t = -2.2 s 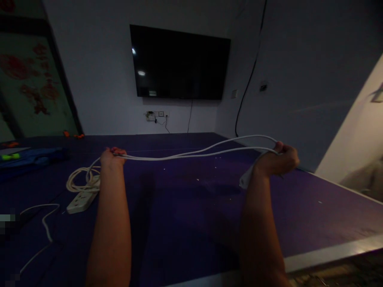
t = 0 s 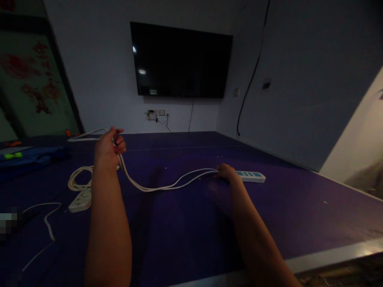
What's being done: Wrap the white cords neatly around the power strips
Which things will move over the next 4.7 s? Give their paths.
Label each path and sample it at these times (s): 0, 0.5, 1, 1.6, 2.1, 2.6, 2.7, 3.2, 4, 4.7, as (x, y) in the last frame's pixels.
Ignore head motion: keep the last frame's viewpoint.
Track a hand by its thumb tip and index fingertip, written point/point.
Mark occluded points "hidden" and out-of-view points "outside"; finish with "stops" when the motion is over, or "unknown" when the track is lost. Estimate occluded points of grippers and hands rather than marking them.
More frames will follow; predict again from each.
white power strip with blue sockets and cord: (247, 176) (248, 176) (247, 176) (250, 176) (256, 177) (240, 176) (239, 175) (238, 181) (237, 181) (205, 185)
left hand: (114, 129)/(122, 131) (137, 126)/(144, 131) (190, 160)/(195, 153) (178, 167)/(175, 168) (182, 171)/(181, 168) (186, 156)/(181, 169) (182, 150)/(177, 163) (165, 138)/(166, 141) (172, 141)/(171, 134) (169, 141)/(167, 148)
right hand: (216, 176)/(217, 173) (188, 155)/(187, 149) (171, 142)/(194, 122) (218, 128)/(215, 131) (235, 143)/(244, 145) (255, 146)/(261, 149) (252, 146)/(257, 147) (205, 155)/(209, 154) (193, 150)/(191, 139) (186, 148)/(185, 127)

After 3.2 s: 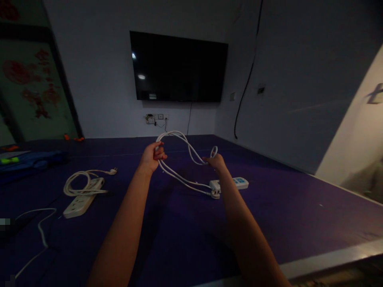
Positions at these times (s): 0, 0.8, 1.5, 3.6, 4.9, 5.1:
white power strip with blue sockets and cord: (234, 184) (232, 184) (201, 189) (198, 189) (192, 188) (192, 188)
left hand: (162, 143)/(162, 145) (169, 145)/(168, 138) (166, 145)/(163, 152) (194, 150)/(193, 157) (188, 147)/(181, 146) (184, 148)/(175, 136)
right hand: (202, 159)/(206, 158) (190, 153)/(188, 143) (182, 152)/(181, 131) (195, 135)/(196, 121) (191, 147)/(186, 136) (189, 148)/(187, 134)

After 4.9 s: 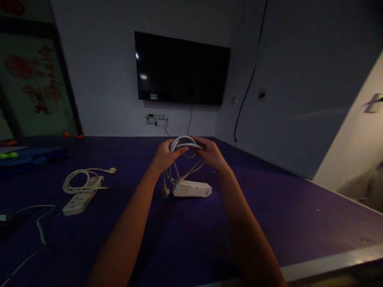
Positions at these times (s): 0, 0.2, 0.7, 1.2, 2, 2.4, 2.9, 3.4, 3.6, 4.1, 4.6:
white power strip with blue sockets and cord: (192, 189) (191, 189) (191, 192) (191, 191) (191, 190) (191, 189) (179, 189) (178, 192) stops
left hand: (189, 149)/(182, 147) (185, 149)/(177, 137) (185, 151)/(185, 148) (176, 142)/(174, 143) (185, 149)/(182, 144) (182, 141)/(179, 149) (158, 133)/(157, 145) (178, 160)/(174, 144) (178, 152)/(176, 144) (168, 146)/(160, 144) (173, 153)/(171, 147)
right hand: (192, 149)/(187, 138) (190, 150)/(189, 136) (192, 152)/(191, 134) (190, 143)/(188, 153) (190, 138)/(189, 153) (195, 154)/(196, 164) (232, 125)/(224, 142) (226, 124)/(208, 136) (216, 126)/(200, 137) (190, 155)/(191, 152) (189, 154)/(194, 141)

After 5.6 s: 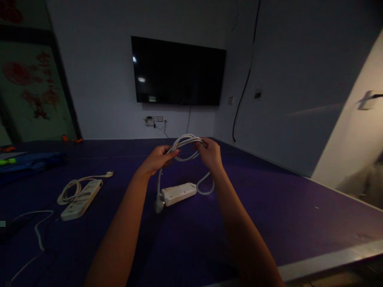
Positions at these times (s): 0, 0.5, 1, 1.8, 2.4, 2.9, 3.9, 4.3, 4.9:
white power strip with blue sockets and cord: (178, 194) (175, 188) (169, 190) (181, 190) (182, 187) (185, 191) (184, 188) (181, 186) (176, 194)
left hand: (180, 152)/(180, 154) (176, 155)/(166, 159) (171, 153)/(159, 159) (165, 136)/(164, 147) (169, 144)/(171, 137) (192, 168)/(189, 139) (157, 132)/(181, 143) (165, 137)/(164, 145) (163, 153)/(162, 146)
right hand: (196, 142)/(194, 143) (190, 153)/(195, 147) (196, 150)/(199, 151) (197, 139)/(195, 149) (183, 160)/(176, 147) unknown

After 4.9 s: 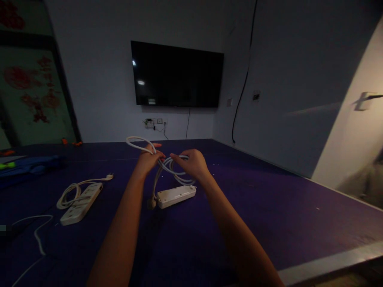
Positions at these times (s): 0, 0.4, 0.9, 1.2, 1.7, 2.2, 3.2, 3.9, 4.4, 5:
white power strip with blue sockets and cord: (177, 196) (178, 203) (178, 202) (181, 205) (185, 196) (187, 196) (179, 192) (180, 192) (180, 192) (199, 187)
left hand: (164, 155)/(162, 148) (168, 167)/(172, 160) (167, 181)/(169, 183) (173, 181)/(175, 182) (182, 162)/(182, 157) (181, 169)/(191, 148) (172, 165)/(176, 164) (167, 161)/(170, 157) (170, 162)/(172, 157) (180, 163)/(186, 159)
right hand: (172, 156)/(179, 164) (177, 173)/(174, 172) (170, 172)/(168, 172) (175, 172)/(176, 171) (190, 157)/(188, 157) (191, 159)/(189, 159) (182, 164)/(179, 164) (178, 154)/(175, 153) (177, 154)/(175, 155) (210, 141)/(206, 138)

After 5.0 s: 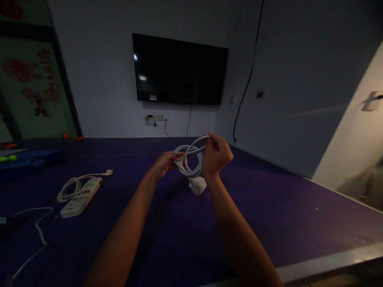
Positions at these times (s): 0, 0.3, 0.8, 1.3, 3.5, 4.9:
white power strip with blue sockets and cord: (199, 185) (201, 184) (191, 191) (168, 196) (107, 182) (109, 191)
left hand: (180, 161)/(186, 157) (201, 181)/(200, 163) (195, 179)/(203, 172) (169, 155)/(172, 153) (89, 156)/(89, 156) (187, 207)/(190, 191)
right hand: (210, 139)/(207, 135) (226, 135)/(225, 133) (241, 135)/(242, 135) (210, 146)/(212, 148) (92, 192)/(105, 187) (177, 202)/(177, 202)

